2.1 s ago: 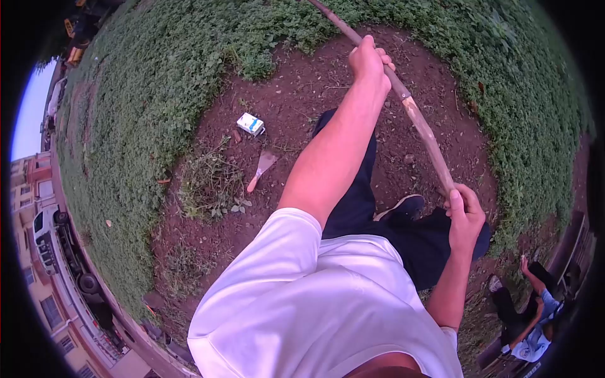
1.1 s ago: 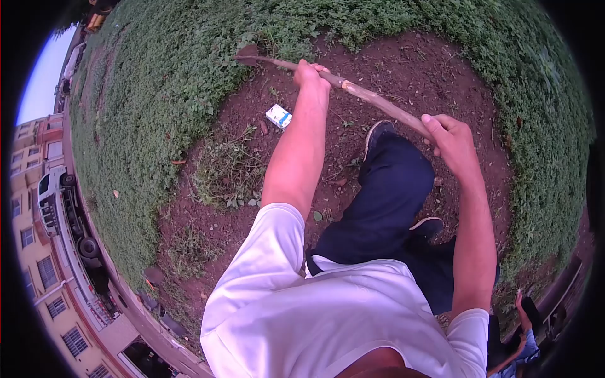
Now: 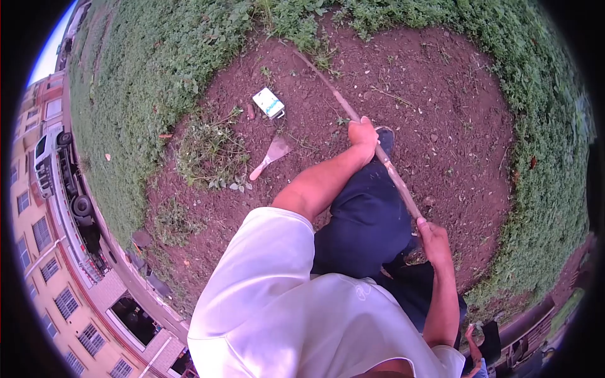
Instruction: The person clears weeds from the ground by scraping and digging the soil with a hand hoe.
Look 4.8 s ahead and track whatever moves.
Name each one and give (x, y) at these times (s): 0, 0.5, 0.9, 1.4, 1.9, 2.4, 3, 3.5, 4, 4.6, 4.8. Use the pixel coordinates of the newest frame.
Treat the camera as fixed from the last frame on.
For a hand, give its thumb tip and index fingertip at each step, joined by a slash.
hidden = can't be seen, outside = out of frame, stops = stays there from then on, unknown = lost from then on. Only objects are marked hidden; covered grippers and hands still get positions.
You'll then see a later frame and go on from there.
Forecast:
long wooden-handled hoe: (357, 120) (326, 76) (362, 101) (346, 90) (362, 103) (330, 63) (346, 88) (343, 65) (340, 74) (343, 67) (365, 65)
left hand: (361, 116)/(362, 124) (314, 62)/(319, 66) (369, 100)/(368, 108) (344, 77)/(344, 84) (373, 109)/(372, 115) (322, 48)/(324, 55) (350, 80)/(349, 86) (340, 51)/(342, 57) (337, 58)/(340, 67) (343, 53)/(343, 59) (362, 49)/(362, 55)
right hand: (421, 221)/(420, 238) (385, 141)/(388, 163) (426, 205)/(423, 225) (407, 183)/(408, 200) (428, 207)/(428, 224) (381, 132)/(379, 152) (402, 185)/(401, 204) (388, 152)/(383, 173) (375, 146)/(372, 168) (385, 146)/(382, 168) (402, 140)/(398, 162)

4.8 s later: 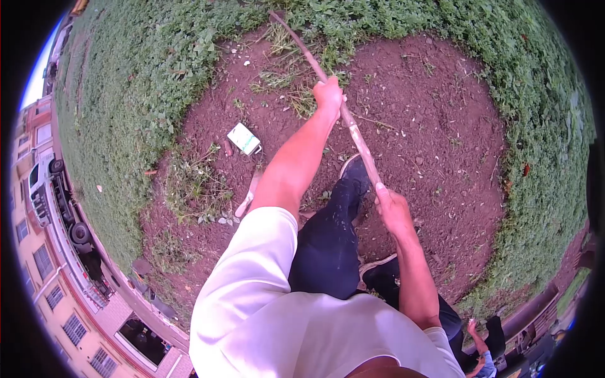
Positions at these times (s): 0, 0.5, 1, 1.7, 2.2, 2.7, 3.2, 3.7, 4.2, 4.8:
long wooden-handled hoe: (337, 100) (360, 160) (341, 81) (375, 158) (346, 73) (390, 133) (363, 110) (394, 92) (403, 143) (405, 79)
left hand: (334, 78)/(334, 83) (372, 168)/(370, 173) (331, 57)/(330, 63) (385, 174)/(381, 174) (340, 52)/(338, 59) (394, 128)/(392, 134) (374, 107)/(369, 112) (393, 71)/(391, 76) (416, 158)/(411, 162) (402, 62)/(399, 64)
right hand: (380, 185)/(377, 206) (386, 275)/(379, 288) (387, 158)/(384, 181) (400, 281)/(394, 296) (391, 154)/(386, 177) (411, 241)/(405, 257) (400, 227)/(396, 241) (426, 178)/(419, 197) (417, 264)/(407, 279) (430, 163)/(422, 182)

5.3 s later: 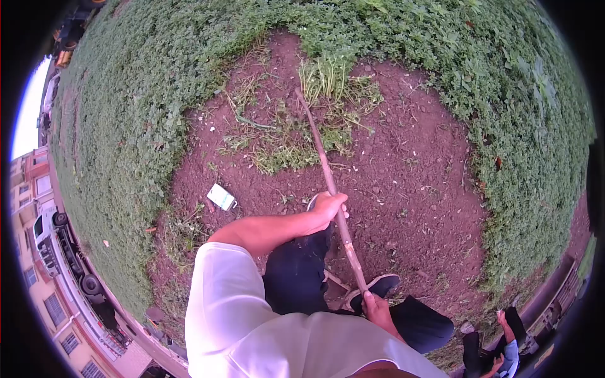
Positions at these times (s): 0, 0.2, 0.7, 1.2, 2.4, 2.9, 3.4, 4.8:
long wooden-handled hoe: (331, 183) (314, 135) (345, 175) (349, 135) (350, 154) (353, 204) (355, 285) (402, 264)
left hand: (346, 194)/(342, 198) (323, 126)/(321, 131) (354, 176)/(351, 181) (354, 119)/(351, 121) (353, 144)/(351, 151) (362, 210)/(355, 211) (367, 258)/(370, 249) (423, 260)/(420, 264)
right hand: (367, 293)/(362, 306) (354, 231)/(350, 248) (363, 276)/(356, 291) (368, 226)/(360, 242) (362, 232)/(354, 249) (363, 300)/(354, 309) (353, 343)/(344, 344) outside

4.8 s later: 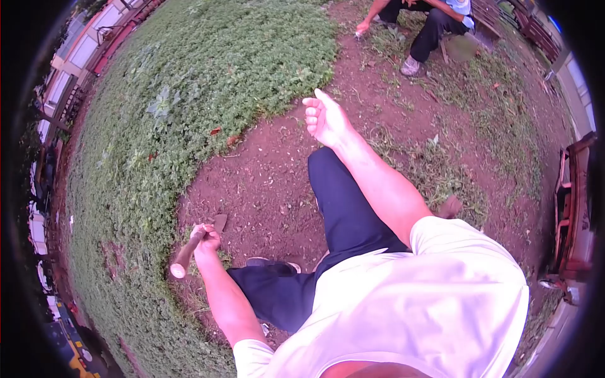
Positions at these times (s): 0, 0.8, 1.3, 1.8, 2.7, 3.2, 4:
long wooden-handled hoe: (199, 238) (196, 226) (195, 228) (202, 228) (162, 232) (181, 274) (204, 288)
left hand: (201, 223)/(201, 225) (198, 216)/(201, 217) (197, 218)/(199, 220) (204, 215)/(207, 216) (171, 231)/(159, 239) (132, 282)/(132, 277) (140, 276)/(142, 269)
right hand: (318, 92)/(307, 103) (289, 127)/(293, 136) (288, 129)/(291, 137) (286, 129)/(289, 136) (187, 232)/(190, 232) (186, 269)/(192, 265) (209, 279)/(216, 276)

